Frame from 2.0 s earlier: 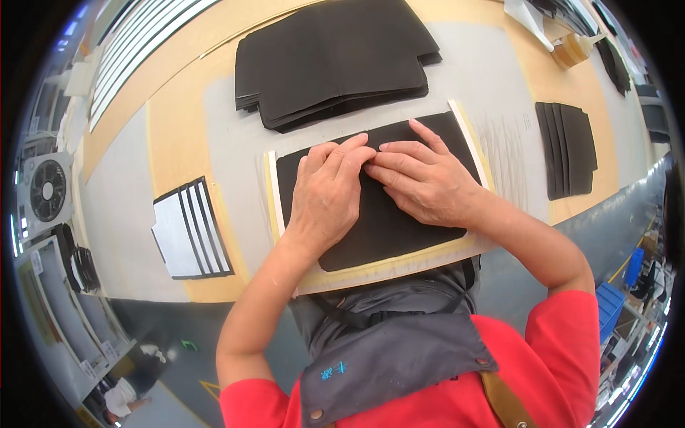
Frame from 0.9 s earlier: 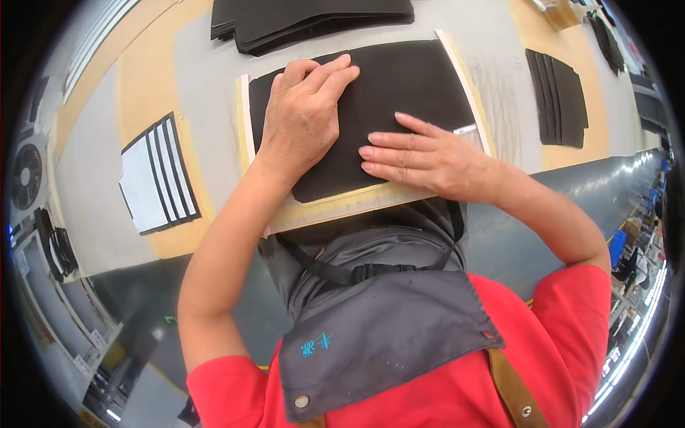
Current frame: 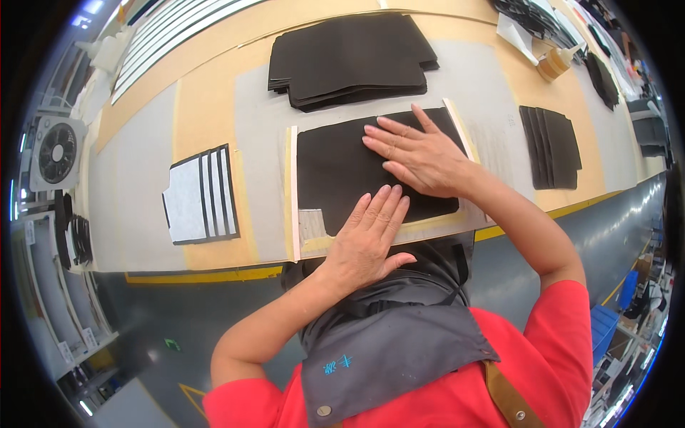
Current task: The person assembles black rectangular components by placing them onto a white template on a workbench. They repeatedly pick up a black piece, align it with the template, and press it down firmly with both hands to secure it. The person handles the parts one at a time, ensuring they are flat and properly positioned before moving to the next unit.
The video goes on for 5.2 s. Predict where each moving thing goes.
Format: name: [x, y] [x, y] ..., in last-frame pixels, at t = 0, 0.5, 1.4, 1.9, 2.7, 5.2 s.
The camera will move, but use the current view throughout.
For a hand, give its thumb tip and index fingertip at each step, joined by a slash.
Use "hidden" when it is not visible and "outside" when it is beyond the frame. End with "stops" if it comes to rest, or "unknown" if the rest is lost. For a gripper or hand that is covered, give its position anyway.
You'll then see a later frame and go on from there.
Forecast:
wide black joined panel with white backing: [372, 171] [387, 166] [395, 161] [372, 189] [370, 196] [354, 53]
left hand: [413, 259]/[403, 199] [414, 234]/[399, 166] [335, 133]/[329, 120] [334, 244]/[346, 237] [286, 246]/[306, 225] unknown
right hand: [389, 166]/[371, 138] [430, 119]/[427, 104] [456, 118]/[465, 104] [447, 233]/[438, 229] [466, 214]/[449, 204] [612, 134]/[616, 108]

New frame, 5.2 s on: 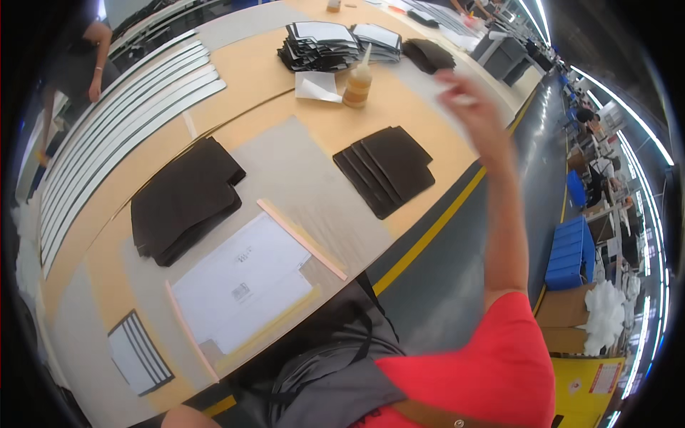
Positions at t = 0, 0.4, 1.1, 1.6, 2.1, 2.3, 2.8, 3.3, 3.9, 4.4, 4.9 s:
black notched half panel: [398, 163] [404, 163] [351, 180] [280, 259] [280, 261] [275, 265] [271, 267] stops
right hand: [429, 115]/[427, 83] [415, 146]/[423, 144] [391, 156]/[380, 146] [291, 236]/[285, 219] [291, 240]/[287, 213] [305, 243]/[297, 221] [319, 276]/[306, 260] [344, 244]/[329, 229] [337, 261]/[323, 247] [328, 274]/[313, 260] [327, 275]/[313, 259]

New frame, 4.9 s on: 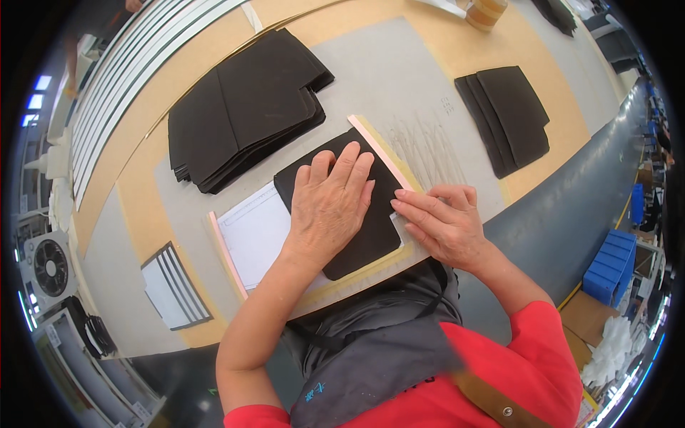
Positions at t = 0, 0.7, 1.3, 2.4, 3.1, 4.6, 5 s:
left hand: [364, 185]/[367, 155] [361, 183]/[367, 156] [360, 183]/[366, 155] [351, 175]/[359, 150] [360, 244]/[369, 234] [342, 252]/[366, 231] [344, 252]/[368, 231]
right hand: [412, 224]/[401, 203] [411, 223]/[401, 202] [410, 222]/[399, 204] [408, 213]/[398, 202] stops

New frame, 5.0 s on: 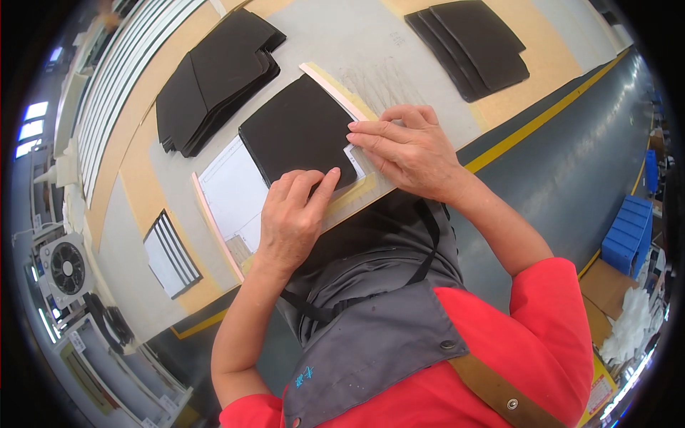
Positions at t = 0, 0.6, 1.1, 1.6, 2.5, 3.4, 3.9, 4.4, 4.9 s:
left hand: [314, 196]/[333, 171] [315, 197]/[334, 171] [306, 202]/[324, 178] [308, 204]/[326, 179] [322, 198]/[340, 171] [346, 210]/[342, 172] [368, 230]/[341, 174] [323, 129]/[316, 96] [322, 126]/[318, 94]
right hand: [370, 151]/[356, 137] [400, 119]/[383, 104] unknown

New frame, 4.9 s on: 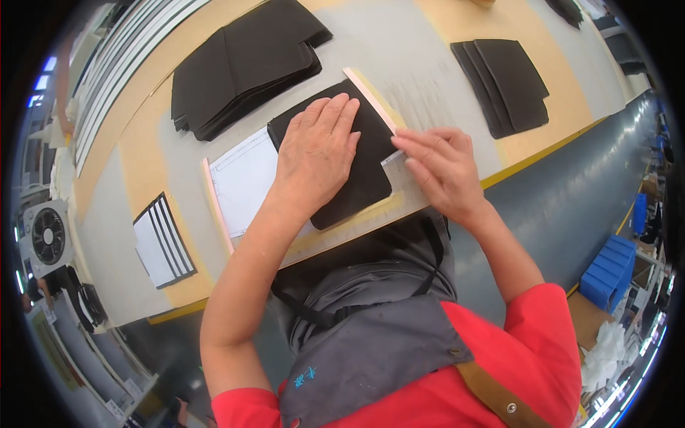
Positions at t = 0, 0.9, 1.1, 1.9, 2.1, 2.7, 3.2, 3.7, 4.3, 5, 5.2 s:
black notched half panel with white backing: [153, 249] [153, 249] [153, 249] [153, 249] [153, 249] [172, 234] [103, 265] [143, 322] [203, 246] [167, 216] [160, 221]
left hand: [351, 135]/[354, 102] [366, 156]/[350, 103] [377, 186]/[347, 105] [389, 184]/[346, 105] [295, 189]/[251, 142] [158, 244]/[154, 245] [106, 297]/[103, 297] [131, 340]/[134, 349] [186, 296]/[176, 263] [155, 247]/[138, 224] [146, 255]/[133, 231]
right hand: [411, 163]/[400, 142] [401, 169]/[389, 152] [401, 169]/[388, 152] [411, 158]/[394, 138] [429, 145]/[410, 119] [222, 212]/[198, 217] [186, 222]/[179, 231] [159, 243]/[161, 264] [220, 256]/[196, 225] [290, 176]/[265, 143] [340, 184]/[315, 152]

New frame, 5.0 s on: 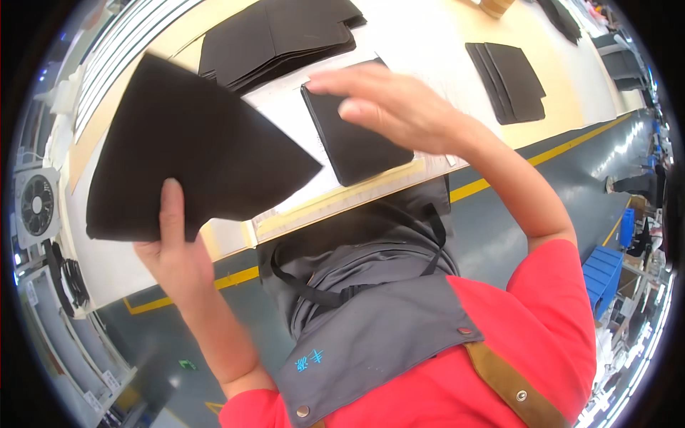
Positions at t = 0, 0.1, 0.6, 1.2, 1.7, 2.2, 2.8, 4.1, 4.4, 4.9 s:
black notched half panel with white backing: [187, 155] [176, 163] [175, 170] [176, 172] [180, 175] [185, 174] [195, 170] stops
left hand: [169, 184]/[153, 160] [154, 195]/[143, 171] [153, 199]/[145, 179] [154, 200]/[146, 179] [160, 205]/[150, 185] [165, 203]/[154, 182] [175, 192]/[166, 172] stops
right hand: [338, 118]/[312, 91] [365, 149]/[343, 118] [365, 161]/[342, 127] unknown

